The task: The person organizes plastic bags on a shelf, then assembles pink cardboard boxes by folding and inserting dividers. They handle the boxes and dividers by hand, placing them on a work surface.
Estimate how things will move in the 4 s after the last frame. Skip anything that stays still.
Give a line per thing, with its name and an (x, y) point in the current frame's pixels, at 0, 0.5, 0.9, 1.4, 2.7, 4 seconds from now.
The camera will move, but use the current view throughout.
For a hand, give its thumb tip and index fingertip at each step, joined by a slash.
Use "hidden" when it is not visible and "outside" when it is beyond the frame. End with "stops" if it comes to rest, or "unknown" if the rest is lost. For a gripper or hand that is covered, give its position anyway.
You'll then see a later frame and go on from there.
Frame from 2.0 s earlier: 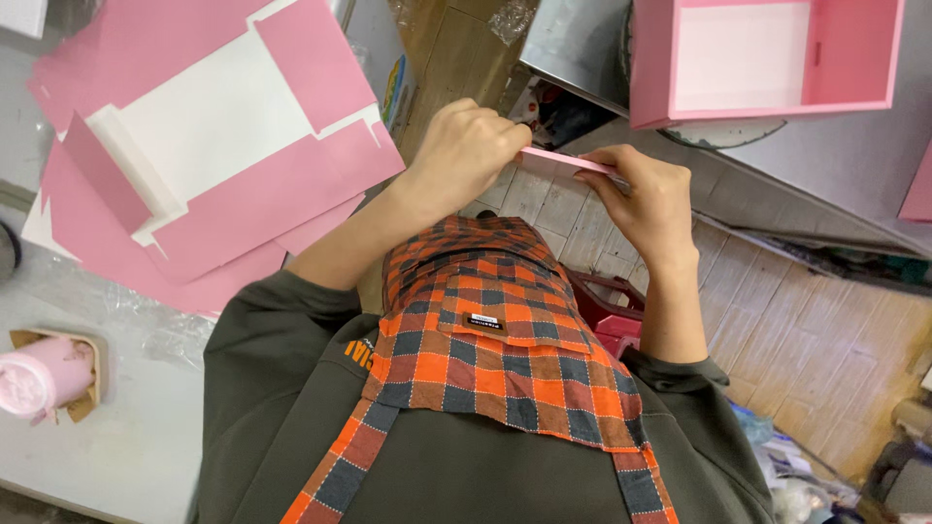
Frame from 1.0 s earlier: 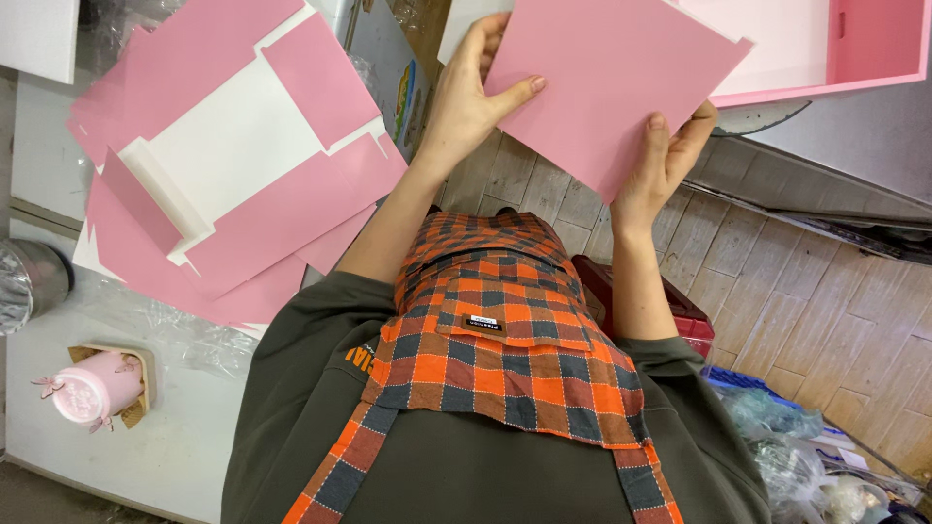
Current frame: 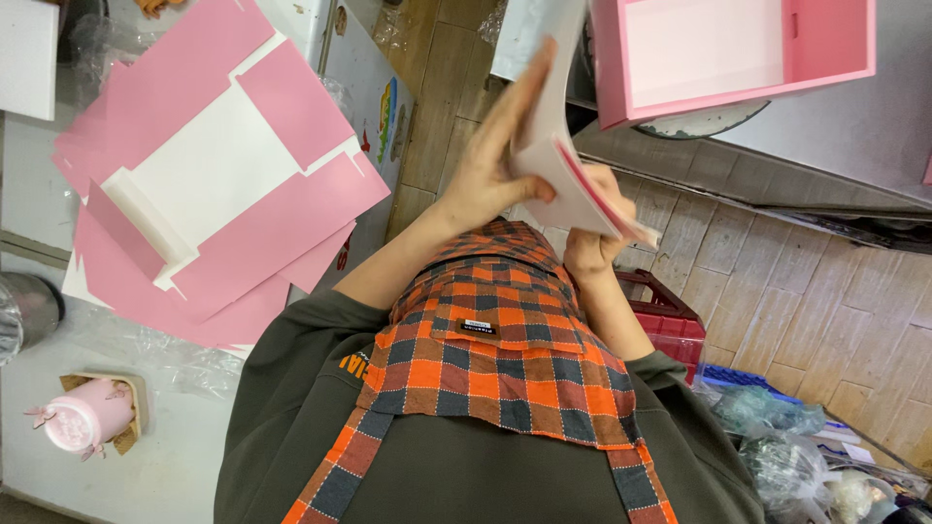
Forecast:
pink cardboard divider insert: (571, 167) (630, 140) (653, 94) (924, 69) outside outside
open pink cardboard box: (735, 51) (735, 51) (735, 51) (735, 36) (705, 30) (715, 7)
left hand: (560, 197)/(540, 73) (571, 112)/(566, 118) (594, 7)/(611, 28) outside outside outside
right hand: (587, 220)/(572, 178) (615, 196)/(617, 186) (621, 143)/(631, 138) outside outside outside

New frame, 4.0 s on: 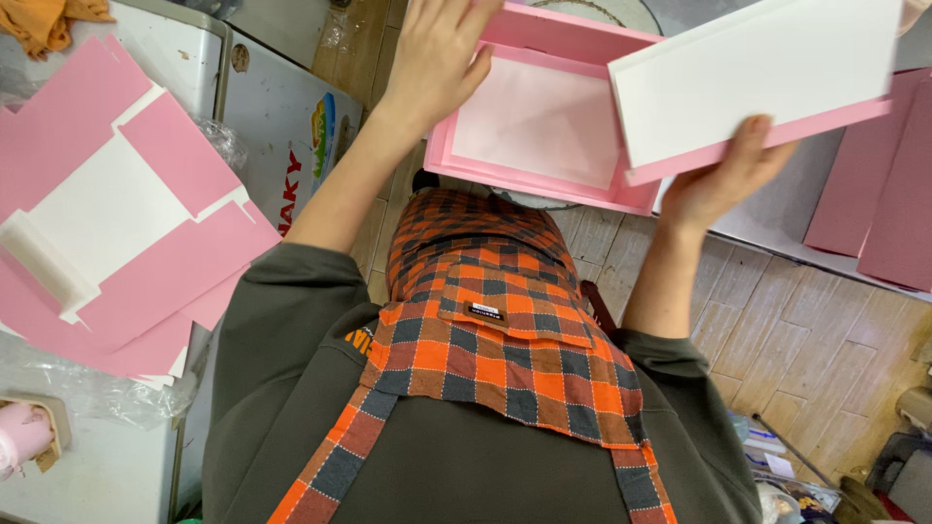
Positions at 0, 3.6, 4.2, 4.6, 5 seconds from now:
pink cardboard divider insert: (757, 84) (756, 153) (701, 138) (609, 104) (555, 76)
open pink cardboard box: (542, 114) hidden hidden hidden (570, 89)
right hand: (761, 122)/(784, 91) (766, 190)/(777, 158) (731, 136)/(774, 88) (645, 79)/outside (591, 47)/outside

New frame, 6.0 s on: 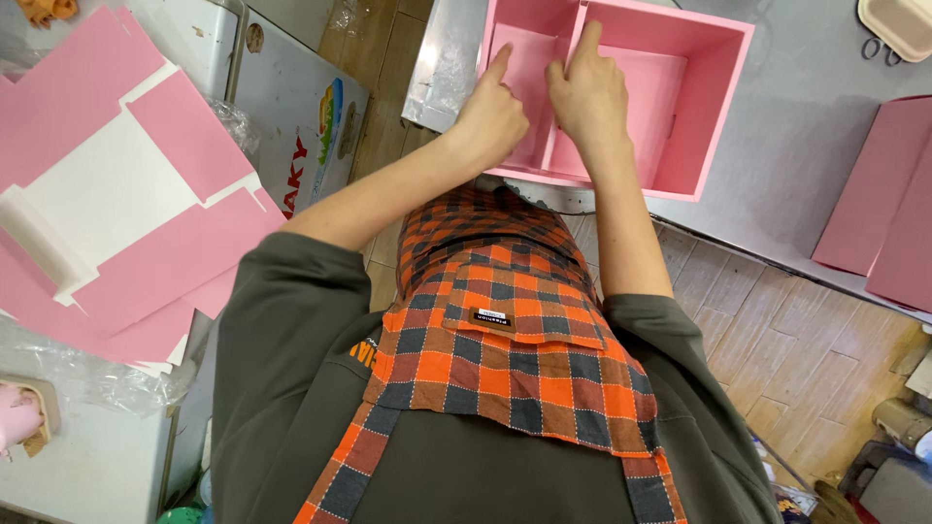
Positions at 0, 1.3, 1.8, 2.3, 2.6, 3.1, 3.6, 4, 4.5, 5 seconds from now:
pink cardboard divider insert: (561, 99) (562, 74) (562, 76) (562, 74) (561, 75) (564, 75) (563, 77) (565, 76) (562, 111) (562, 111)
open pink cardboard box: (619, 95) (619, 95) (619, 95) (619, 95) (619, 95) (619, 95) (619, 95) (619, 95) (600, 108) (589, 120)
left hand: (497, 132)/(483, 131) (509, 158)/(497, 145) (518, 170)/(516, 154) (530, 169)/(522, 165) (533, 170)/(540, 159) (529, 180)/(551, 135) (535, 180)/(555, 138) (544, 185)/(565, 136) (467, 111)/(464, 84) (459, 112)/(480, 107)
right hand: (551, 60)/(586, 37) (523, 124)/(528, 120) (528, 136)/(527, 129) unknown

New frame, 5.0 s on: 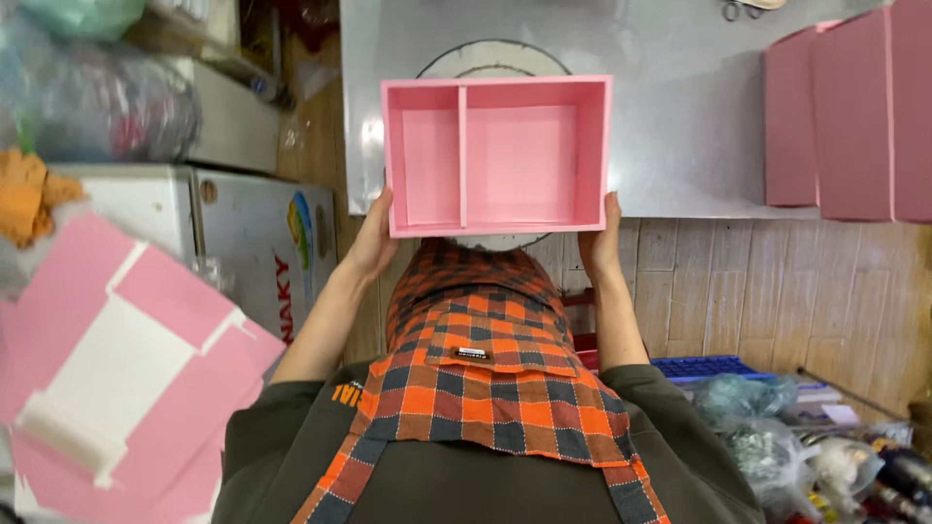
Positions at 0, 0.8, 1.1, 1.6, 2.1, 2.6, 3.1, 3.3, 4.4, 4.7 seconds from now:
open pink cardboard box: (497, 156) (504, 171) (538, 115) (574, 59) stops
beige square food tray: outside outside outside outside outside outside outside outside (430, 28) outside
left hand: (387, 189)/(409, 176) (388, 181)/(424, 186) (410, 154)/(443, 159) (393, 141)/(369, 139) (415, 104)/(345, 74) (508, 85)/(444, 42) (596, 77)/(559, 3) (615, 77)/(613, 22) (397, 71)/(400, 49) (433, 21)/(432, 11)
right hand: (611, 196)/(583, 181) (619, 211)/(598, 189) (656, 145)/(622, 127) outside outside outside outside outside outside outside

